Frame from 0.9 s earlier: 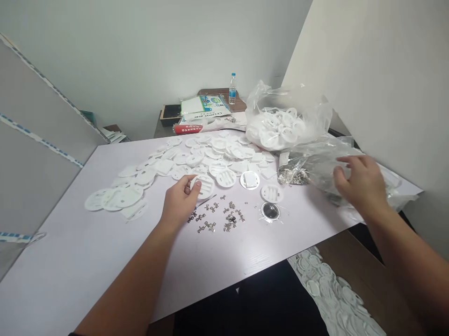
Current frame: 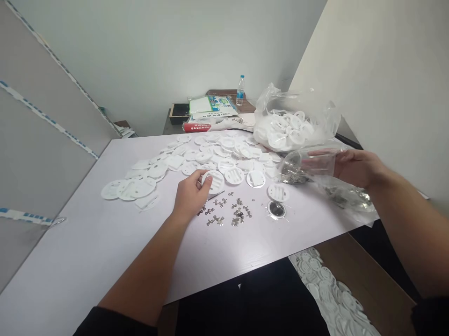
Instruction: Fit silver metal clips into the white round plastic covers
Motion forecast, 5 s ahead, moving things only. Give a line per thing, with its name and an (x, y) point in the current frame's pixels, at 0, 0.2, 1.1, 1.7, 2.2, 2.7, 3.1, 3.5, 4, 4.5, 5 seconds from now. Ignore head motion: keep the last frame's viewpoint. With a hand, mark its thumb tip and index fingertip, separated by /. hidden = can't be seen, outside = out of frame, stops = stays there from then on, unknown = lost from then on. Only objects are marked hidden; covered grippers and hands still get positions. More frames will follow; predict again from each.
white round plastic cover: (214, 182) (215, 183) (216, 183) (216, 183) (207, 178) (200, 174) (202, 176) (204, 177) stops
handful of silver metal clips: hidden hidden hidden (346, 179) (277, 195) (212, 210) (219, 216) (220, 214) (221, 211) (235, 209) (235, 209)
left hand: (211, 177)/(210, 175) (211, 178)/(210, 176) (212, 178)/(212, 176) (213, 179)/(212, 176) (203, 173)/(204, 172) (195, 171)/(196, 170) (198, 172)/(199, 171) (200, 173)/(201, 172) stops
right hand: (327, 160)/(308, 158) (300, 169)/(292, 169) unknown

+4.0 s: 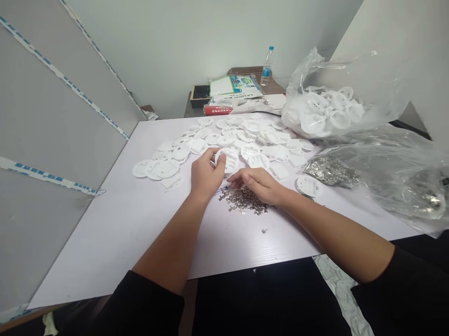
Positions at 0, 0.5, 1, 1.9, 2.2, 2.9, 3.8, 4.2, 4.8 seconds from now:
white round plastic cover: (227, 160) (227, 159) (228, 160) (258, 156) (255, 156) (254, 158) (249, 167) stops
handful of silver metal clips: (243, 197) (255, 195) stops
left hand: (223, 156)/(224, 154) (223, 155)/(225, 153) (224, 156)/(226, 154) (249, 213)/(250, 212) (246, 212)/(245, 211) (246, 197)/(245, 200) (239, 168)/(236, 167) (236, 171)/(236, 168) (235, 173)/(231, 164)
right hand: (241, 175)/(228, 184) (255, 224)/(251, 214) (250, 215)/(257, 212) (258, 147)/(260, 156) (258, 149)/(259, 156) (257, 151)/(258, 156) (252, 158)/(252, 165) (253, 160)/(254, 165) (251, 162)/(253, 170)

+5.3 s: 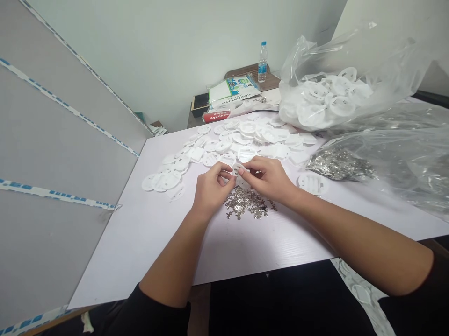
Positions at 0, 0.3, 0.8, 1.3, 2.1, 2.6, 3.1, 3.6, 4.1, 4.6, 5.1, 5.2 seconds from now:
white round plastic cover: (241, 176) (243, 174) (245, 172) (247, 171) (248, 171) (247, 176) (245, 176) (251, 175) (255, 173) (250, 177) stops
small blue-handled screwdriver: hidden hidden hidden hidden hidden hidden hidden hidden (233, 189) (226, 182) (232, 185) (233, 186)
left hand: (234, 179)/(232, 174) (235, 176)/(233, 174) (239, 175)/(229, 173) (240, 177)/(232, 174) (240, 177)/(232, 175) (242, 182)/(232, 179) (242, 182)/(231, 180) (238, 179)/(234, 181) (230, 189)/(227, 193) (221, 186)/(226, 187) (229, 185)/(235, 189) (230, 186)/(237, 190)
right hand: (239, 171)/(240, 178) (240, 165)/(244, 176) (242, 160)/(247, 172) (244, 158)/(246, 171) (248, 156)/(251, 171) (245, 159)/(255, 177) (243, 164)/(253, 180) (239, 194)/(238, 164) (251, 185)/(244, 164) (243, 194)/(238, 170) (240, 198)/(238, 171) (240, 198)/(238, 173)

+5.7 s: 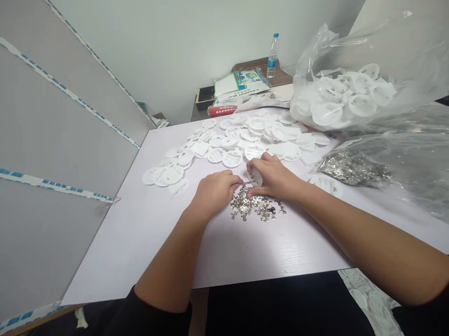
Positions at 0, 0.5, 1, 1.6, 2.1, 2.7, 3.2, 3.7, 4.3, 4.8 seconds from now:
white round plastic cover: (256, 175) (256, 177) (255, 179) (256, 175) (253, 170) (253, 176) (253, 178) (282, 134) hidden hidden
small blue-handled screwdriver: (240, 183) (241, 180) (244, 179) (243, 178) (235, 173) (232, 171) (227, 170) (221, 164) (229, 166) (224, 174)
left hand: (235, 184)/(242, 188) (232, 186)/(235, 193) (233, 190)/(239, 192) (231, 184)/(237, 188) (257, 178)/(248, 176) (251, 178)/(244, 182) (248, 179)/(239, 180) (234, 158)/(234, 163) (233, 167)/(235, 169) (229, 177)/(225, 177)
right hand: (245, 196)/(248, 174) (245, 197)/(250, 176) (244, 194)/(253, 177) (242, 189)/(255, 171) (258, 156)/(248, 171) (254, 160)/(271, 182) (250, 166)/(274, 183) (284, 127)/(290, 134) (274, 133)/(273, 131) (265, 171)/(266, 172)

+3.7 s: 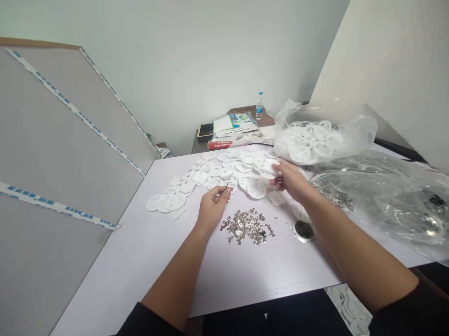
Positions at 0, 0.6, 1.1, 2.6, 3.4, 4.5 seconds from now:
white round plastic cover: hidden hidden (255, 189) (249, 194) (248, 200) (247, 204)
small blue-handled screwdriver: (222, 192) (227, 194) (223, 200) (230, 199) (228, 193) (232, 196)
left hand: (232, 188)/(232, 192) (231, 195)/(233, 197) (227, 204)/(224, 204) (231, 202)/(232, 205) (238, 194)/(236, 191) (240, 198)/(237, 200)
right hand: (270, 165)/(274, 169) (263, 168)/(262, 166) (258, 198)/(259, 199) (251, 191)/(251, 184) (248, 199)/(250, 192) (249, 203)/(245, 202)

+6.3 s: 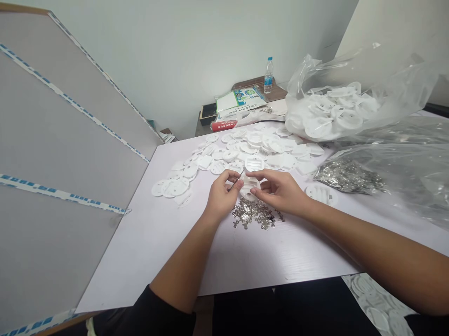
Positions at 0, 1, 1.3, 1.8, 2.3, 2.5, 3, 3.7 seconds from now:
small blue-handled screwdriver: (236, 180) (236, 181) (234, 180) (242, 187) (244, 186) (244, 186) (245, 185) (248, 184)
left hand: (243, 182)/(240, 179) (251, 184)/(243, 182) (236, 181)/(242, 180) (237, 190)/(246, 189) (238, 191)/(249, 188) (237, 192)/(247, 188) (234, 196)/(244, 193) (239, 195)/(245, 193)
right hand: (252, 191)/(244, 178) (250, 205)/(245, 166) (249, 203)/(247, 174) stops

